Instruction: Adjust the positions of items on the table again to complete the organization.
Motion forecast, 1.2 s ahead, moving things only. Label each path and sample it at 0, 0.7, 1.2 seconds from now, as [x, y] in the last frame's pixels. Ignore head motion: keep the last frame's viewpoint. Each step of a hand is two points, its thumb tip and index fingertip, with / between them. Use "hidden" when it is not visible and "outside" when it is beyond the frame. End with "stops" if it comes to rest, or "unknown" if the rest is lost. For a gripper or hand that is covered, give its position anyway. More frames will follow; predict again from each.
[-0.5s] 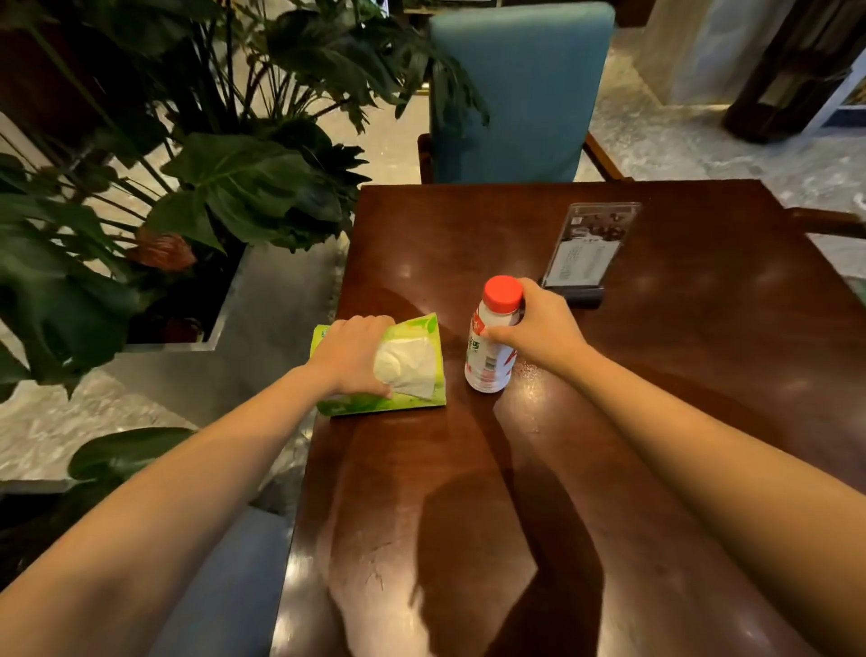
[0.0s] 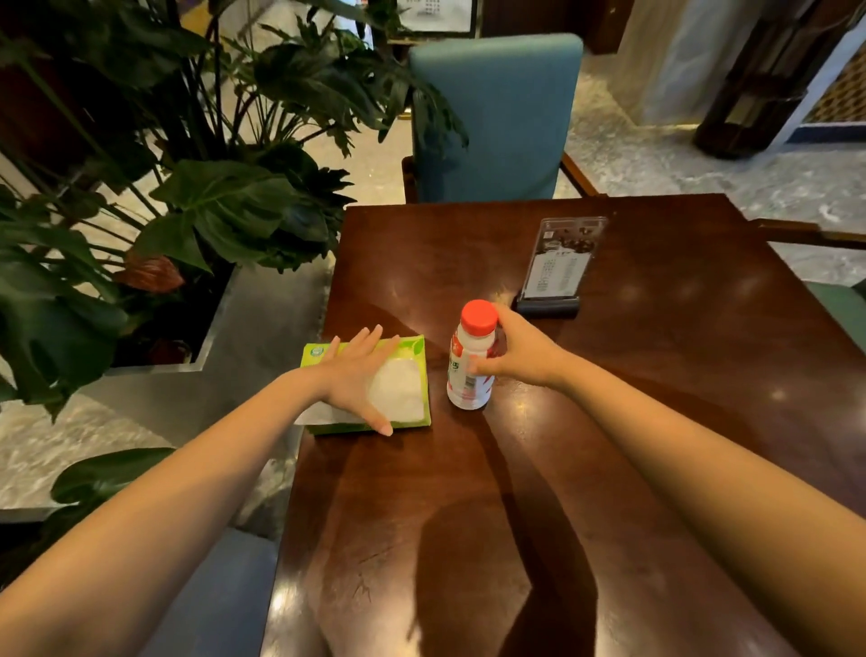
acrylic sign stand with black base: [558, 267] [551, 270] [563, 300]
left hand: [393, 431]/[398, 335] [414, 393]/[413, 333] [417, 394]/[415, 332]
right hand: [469, 369]/[471, 316] [570, 239]/[566, 222] [578, 267]/[571, 256]

